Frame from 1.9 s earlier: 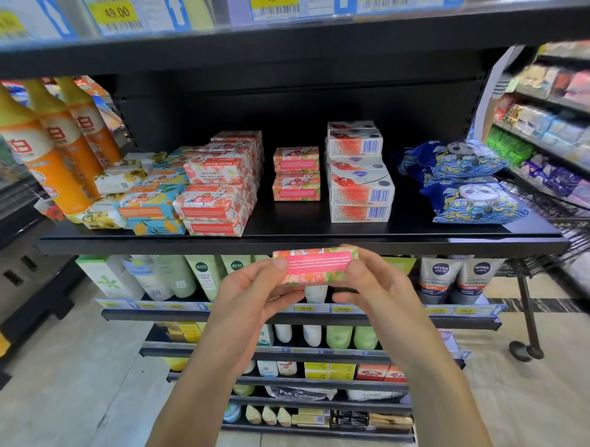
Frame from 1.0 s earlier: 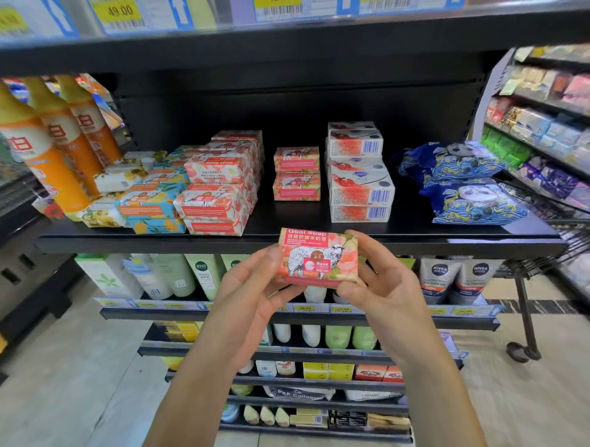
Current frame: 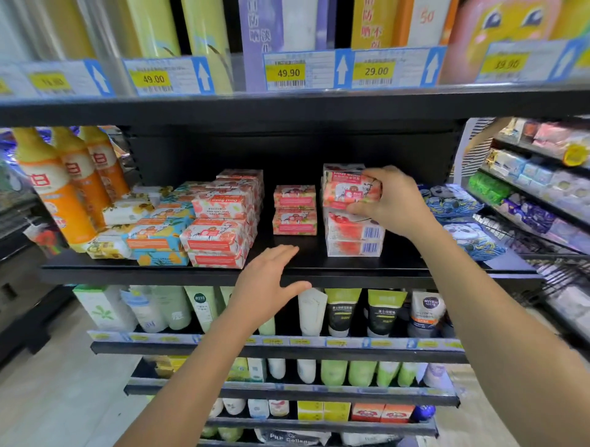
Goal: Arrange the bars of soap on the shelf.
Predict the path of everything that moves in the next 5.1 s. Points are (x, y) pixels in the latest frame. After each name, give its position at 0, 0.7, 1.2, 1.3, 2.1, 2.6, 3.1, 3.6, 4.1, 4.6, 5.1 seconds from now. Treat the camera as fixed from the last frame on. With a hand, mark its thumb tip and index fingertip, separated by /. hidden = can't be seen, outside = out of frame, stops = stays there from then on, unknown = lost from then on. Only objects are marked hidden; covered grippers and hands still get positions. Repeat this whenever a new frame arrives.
pink floral Goat Soap bar: (295, 195) (295, 195) (291, 193) (290, 194) (298, 257) (298, 295) (306, 311) (305, 303) (309, 306) stops
left hand: (310, 280)/(296, 241) (309, 278)/(296, 245) (308, 276)/(296, 242) (308, 277)/(297, 242) (278, 261)/(277, 249) (275, 304)/(271, 281) (283, 305)/(279, 291) (278, 300)/(290, 302) (284, 307)/(290, 300) (276, 301)/(285, 287) (287, 311)/(293, 297)
right hand: (346, 212)/(361, 175) (338, 203)/(346, 174) (302, 209)/(306, 187) (304, 211)/(306, 189) (309, 283)/(307, 232) (319, 292)/(315, 279) (327, 311)/(325, 288) (327, 325)/(329, 283) (332, 297)/(323, 301) (334, 320)/(335, 285) (328, 321)/(335, 278)

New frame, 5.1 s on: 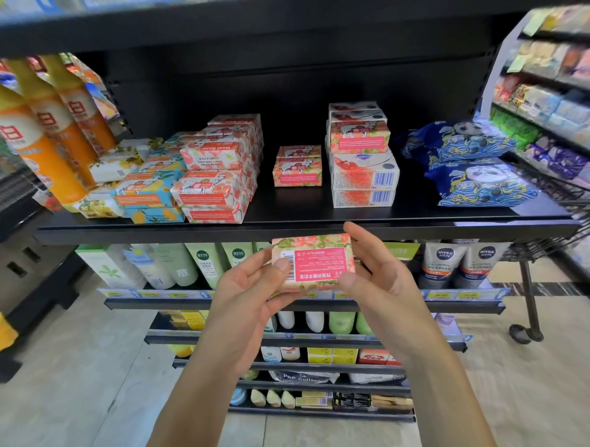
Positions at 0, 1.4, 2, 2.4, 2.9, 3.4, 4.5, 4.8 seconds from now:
pink floral Goat Soap bar: (313, 263) (319, 261) (324, 266) (317, 265) (327, 235) (360, 147) (347, 149) (347, 149)
left hand: (288, 266)/(295, 251) (294, 263)/(303, 258) (305, 260)/(294, 239) (290, 259)/(304, 257) (300, 230)/(304, 215) (295, 240)/(287, 212) stops
right hand: (332, 275)/(341, 230) (340, 263)/(339, 243) (340, 266)/(339, 247) (339, 294)/(344, 238) (324, 265)/(339, 208) (353, 173)/(374, 125) (309, 178)/(305, 153) (301, 185)/(302, 154)

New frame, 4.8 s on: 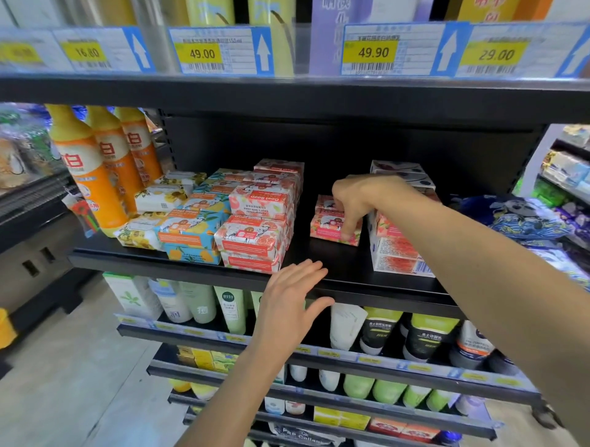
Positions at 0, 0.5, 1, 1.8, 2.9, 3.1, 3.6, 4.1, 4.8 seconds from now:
pink floral Goat Soap bar: (336, 228) (334, 210) (353, 248) (349, 328) (345, 322) (344, 322) (342, 322) (342, 324) (349, 323)
left hand: (333, 302)/(326, 270) (333, 301)/(326, 270) (325, 266)/(315, 246) (322, 327)/(320, 292) (321, 324)/(325, 308) (318, 326)/(321, 303) (303, 309)/(321, 311) (318, 333)/(313, 302) (313, 323)/(327, 315)
right hand: (341, 242)/(344, 209) (347, 218)/(341, 191) (367, 277)/(361, 221) (375, 334)/(372, 308) (376, 332)/(360, 316) (368, 327)/(358, 315) (364, 354)/(370, 299) (370, 338)/(371, 307) (373, 353)/(381, 315)

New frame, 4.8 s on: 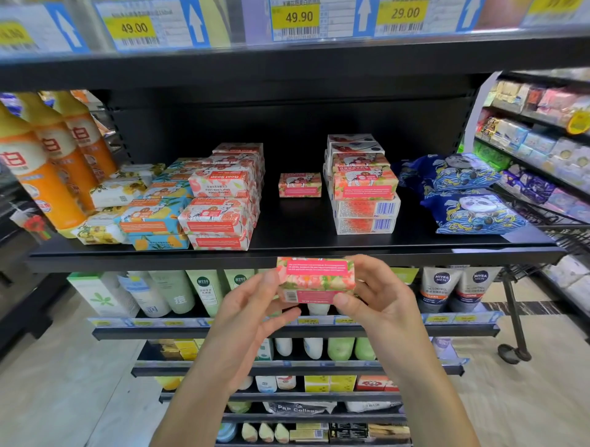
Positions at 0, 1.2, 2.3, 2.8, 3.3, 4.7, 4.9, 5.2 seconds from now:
pink floral Goat Soap bar: (315, 279) (311, 288) (216, 190) (214, 198) stops
pink floral Goat Soap bar: (301, 184) (301, 184) (301, 184) (301, 184) (294, 182) (290, 241) (296, 256) (304, 263)
left hand: (278, 278)/(294, 274) (283, 286)/(293, 280) (232, 265)/(219, 251) (232, 265)/(219, 252) (233, 266)/(221, 253) (227, 263)/(222, 252) (257, 255)/(258, 248) (277, 263)/(284, 260)
right hand: (335, 299)/(341, 265) (324, 314)/(335, 260) (213, 214)/(238, 166) (208, 209)/(240, 168) (287, 199)/(301, 177) (277, 262)/(299, 213) (282, 282)/(302, 229) (288, 289)/(305, 236)

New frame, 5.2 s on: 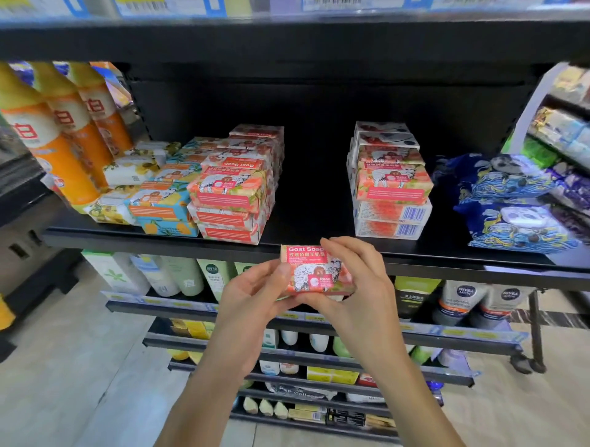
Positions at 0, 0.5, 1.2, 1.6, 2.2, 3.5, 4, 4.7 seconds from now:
pink floral Goat Soap bar: (317, 270) (309, 258) (296, 246) (289, 249) (298, 246) (294, 251) (289, 254) (292, 260)
left hand: (288, 268)/(296, 263) (280, 266)/(286, 249) (261, 241)/(282, 246) (257, 249)/(270, 240) (266, 240)/(272, 221) (267, 247)/(277, 243) (258, 252)/(277, 249) (259, 254)/(267, 235)
right hand: (298, 296)/(321, 240) (333, 251)/(338, 236) (321, 264)/(325, 230) (311, 248)/(321, 234) (314, 256)/(330, 227) (319, 260)/(324, 233) (306, 274)/(318, 235) (301, 275)/(321, 237)

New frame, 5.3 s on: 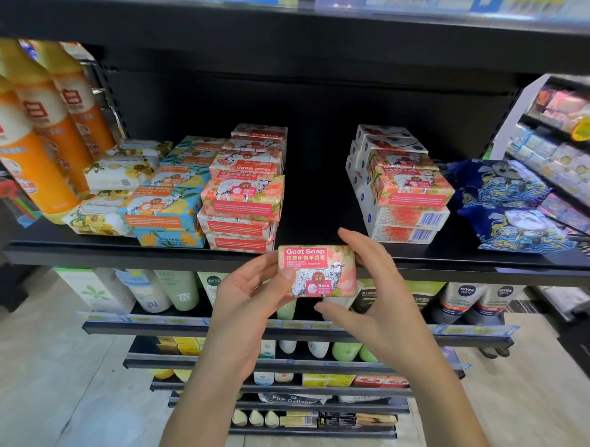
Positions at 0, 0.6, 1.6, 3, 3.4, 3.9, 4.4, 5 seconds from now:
pink floral Goat Soap bar: (413, 188) (413, 188) (413, 188) (413, 188) (413, 188) (414, 186) (322, 236) (313, 212)
pink floral Goat Soap bar: (242, 196) (242, 196) (242, 196) (304, 232) (315, 237) (306, 239) (243, 241) (250, 249)
pink floral Goat Soap bar: (317, 271) (324, 242) (310, 186) (319, 183) stops
left hand: (293, 275)/(289, 252) (280, 273)/(266, 255) (278, 274)/(269, 259) (312, 263)/(275, 207) (312, 268)/(288, 219) (304, 265)/(279, 217) (243, 270)/(217, 225) (247, 277)/(219, 229)
right hand: (319, 305)/(336, 234) (317, 261)/(333, 211) (315, 190)/(316, 173) (326, 255)/(340, 198) (400, 201)/(440, 161) (399, 206)/(442, 163) (308, 251)/(353, 199) (311, 225)/(334, 202)

